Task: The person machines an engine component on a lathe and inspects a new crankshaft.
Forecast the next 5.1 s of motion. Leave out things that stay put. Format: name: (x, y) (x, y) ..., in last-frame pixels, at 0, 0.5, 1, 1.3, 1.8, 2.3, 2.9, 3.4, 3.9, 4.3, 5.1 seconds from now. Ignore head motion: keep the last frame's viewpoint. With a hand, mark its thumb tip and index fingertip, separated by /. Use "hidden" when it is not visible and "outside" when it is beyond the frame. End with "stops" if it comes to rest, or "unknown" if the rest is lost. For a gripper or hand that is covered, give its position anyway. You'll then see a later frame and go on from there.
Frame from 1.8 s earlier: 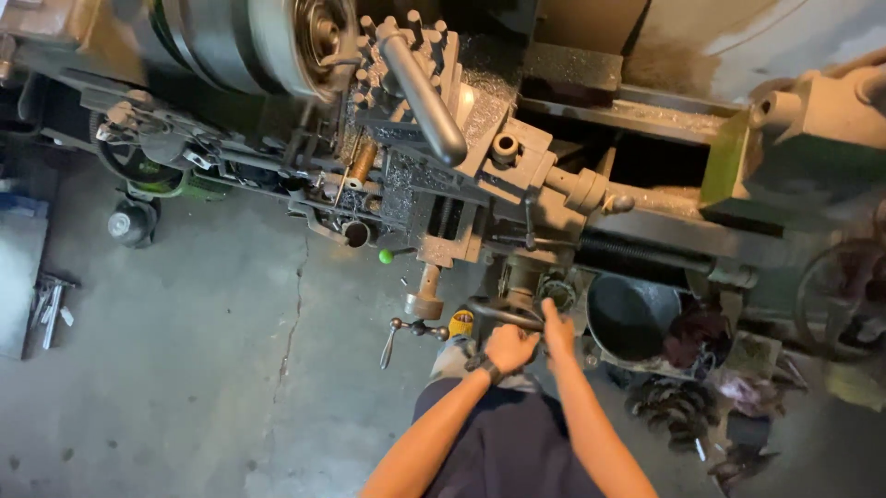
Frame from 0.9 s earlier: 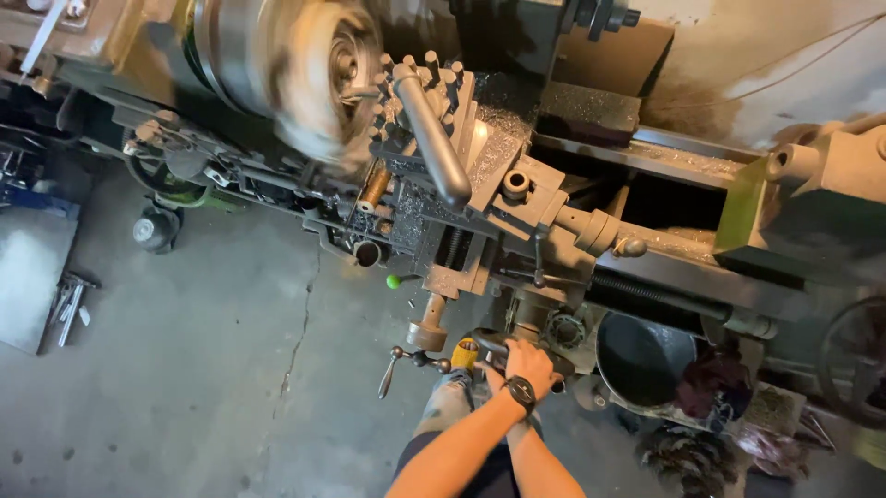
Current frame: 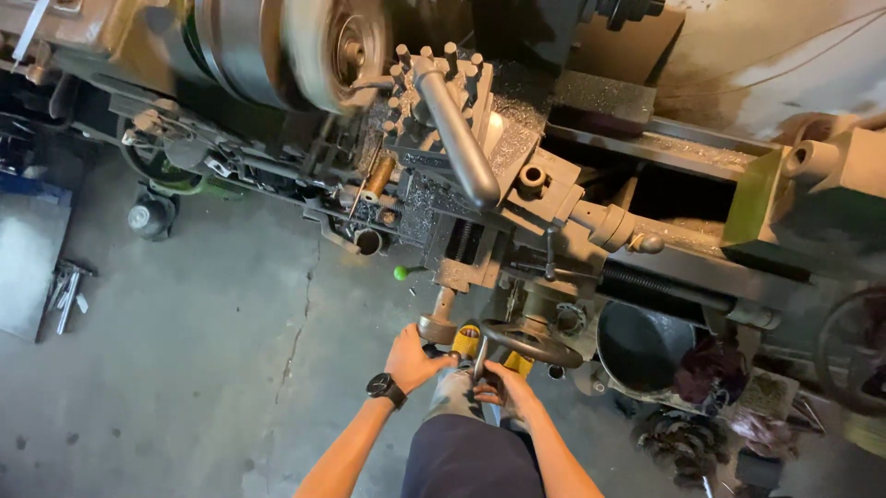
lathe carriage with tool post: (436, 108) (427, 103) (414, 102) (421, 98) (421, 93) stops
left hand: (454, 360)/(423, 328) (456, 358)/(413, 333) (511, 373)/(480, 349) (534, 335)/(525, 341) (508, 325)/(512, 329) (502, 321)/(503, 326) (536, 334)/(535, 342) (524, 331)/(527, 339) (516, 328)/(514, 335) stops
right hand: (488, 361)/(474, 372) (566, 367)/(561, 370) (565, 347)/(558, 347) (570, 348)/(564, 351) (554, 358)/(557, 359) (543, 357)/(558, 363) (535, 354)/(552, 360) (524, 350)/(545, 355) (514, 348)/(542, 360) (543, 357)/(547, 348) (527, 353)/(541, 349)

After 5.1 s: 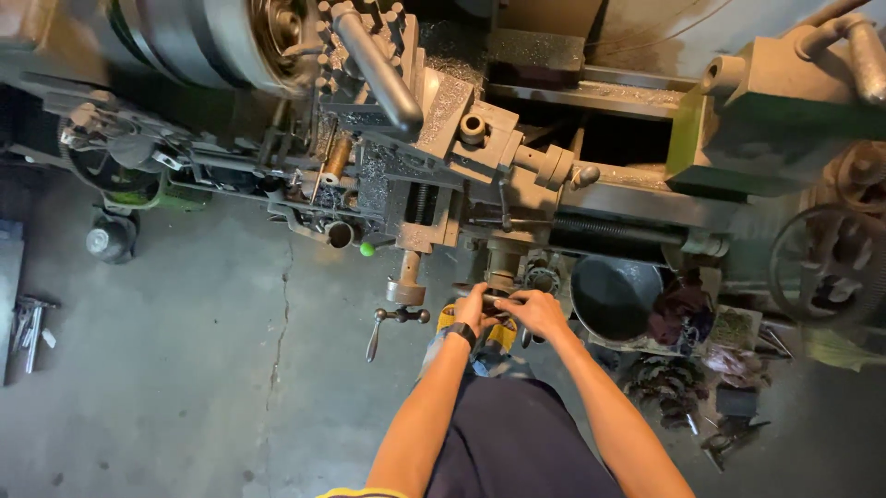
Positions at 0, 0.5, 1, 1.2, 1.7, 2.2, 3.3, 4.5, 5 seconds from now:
left hand: (484, 283)/(489, 291) (490, 287)/(492, 293) (483, 285)/(485, 290) (481, 286)/(484, 292) (476, 285)/(477, 291) (490, 283)/(491, 289) (482, 285)/(484, 290) (481, 305)/(478, 301) (355, 314)/(357, 321)
right hand: (496, 304)/(510, 301) (487, 299)/(502, 300) (484, 302)/(501, 293) (515, 308)/(523, 292) (522, 307)/(529, 314) (514, 303)/(527, 312) (505, 304)/(527, 313) (482, 327)/(483, 327) (486, 332)/(497, 334)

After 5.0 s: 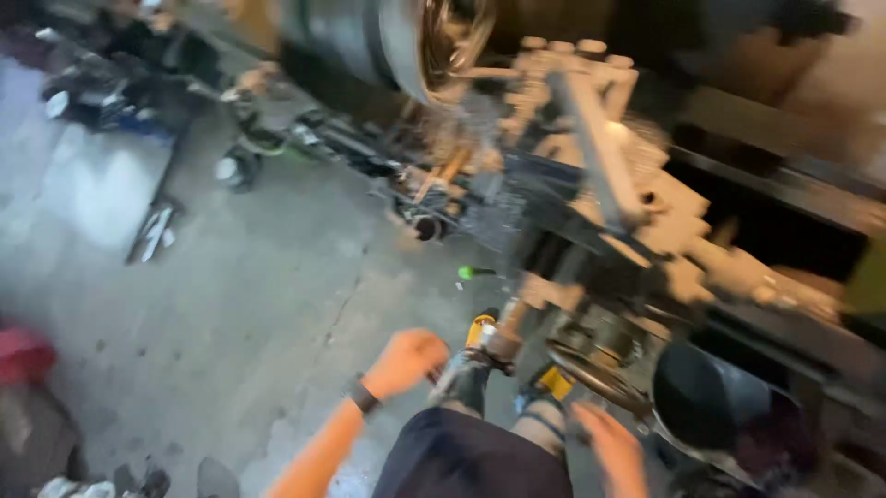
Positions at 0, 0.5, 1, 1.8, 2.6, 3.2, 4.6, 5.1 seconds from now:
round steel lathe chuck: (339, 35) (339, 35) (339, 35) (339, 35) (339, 35) (339, 35) outside outside
lathe control lever: (304, 137) (301, 138) (273, 142) stops
left hand: (437, 347)/(436, 354) (294, 144)/(311, 141) (327, 266)/(348, 279) (480, 350)/(494, 354) (334, 320)/(349, 319) (206, 180)/(220, 177) outside outside

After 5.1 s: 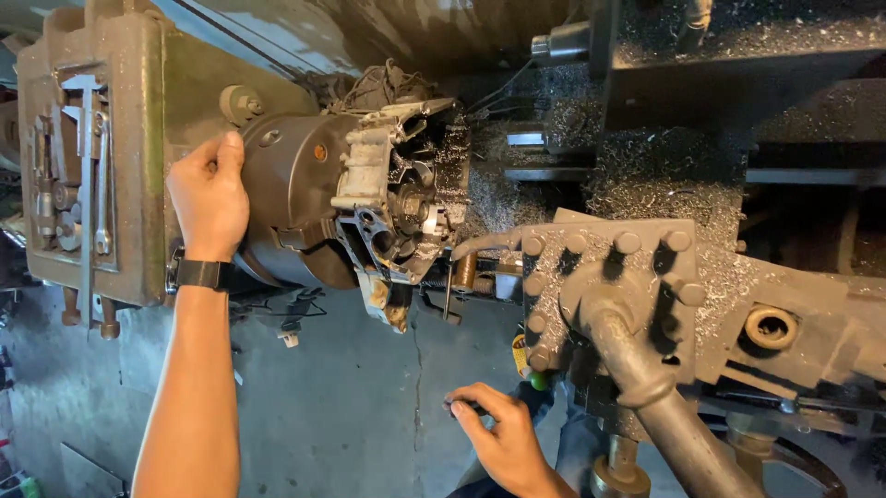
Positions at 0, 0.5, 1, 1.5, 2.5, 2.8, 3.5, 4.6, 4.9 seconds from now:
round steel lathe chuck: (293, 201) (290, 202) (288, 198) (278, 211) (245, 200) (276, 198) (284, 207) (279, 193) (277, 196)
aluminium engine crankcase: (399, 196) (401, 201) (400, 197) (385, 162) (356, 194) (376, 237) (387, 238) (384, 230) (386, 231)
left hand: (234, 136)/(241, 156) (235, 141)/(238, 148) (227, 144)/(227, 185) (267, 288)/(252, 277) (228, 208)/(231, 207) (287, 299)/(294, 303) (237, 161)/(241, 181) (222, 220)/(227, 211) (223, 249)/(223, 235)

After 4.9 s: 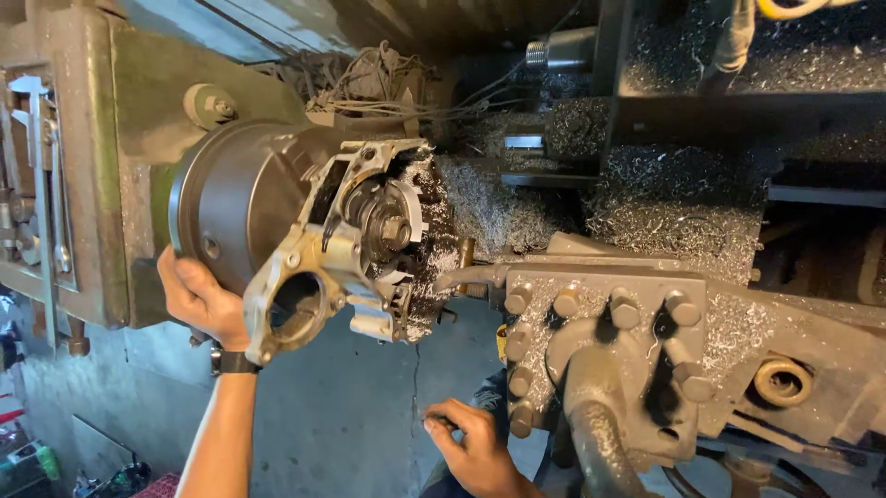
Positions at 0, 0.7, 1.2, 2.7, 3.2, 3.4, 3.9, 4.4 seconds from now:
round steel lathe chuck: (242, 201) (241, 213) (244, 216) (272, 220) (295, 242) (265, 259) (240, 210) (259, 187)
aluminium engine crankcase: (360, 242) (364, 241) (357, 245) (356, 245) (364, 222) (337, 240) (357, 247) (373, 231)
lathe control lever: (273, 339) (273, 339) (273, 339) (273, 339) (282, 332) (245, 352) hidden hidden
left hand: (182, 260)/(185, 242) (199, 287)/(202, 257) (204, 283)/(204, 253) (267, 316)/(260, 293) (294, 358)/(307, 354) (274, 378)/(283, 371) (282, 296)/(222, 221) (315, 286)/(240, 172)
right hand: (430, 423)/(428, 418) (440, 423)/(440, 418) (442, 428)/(440, 424) (322, 485)/(321, 479) (190, 170)/(202, 135) (167, 200)/(165, 163) outside/(399, 476) (427, 418)/(429, 394)

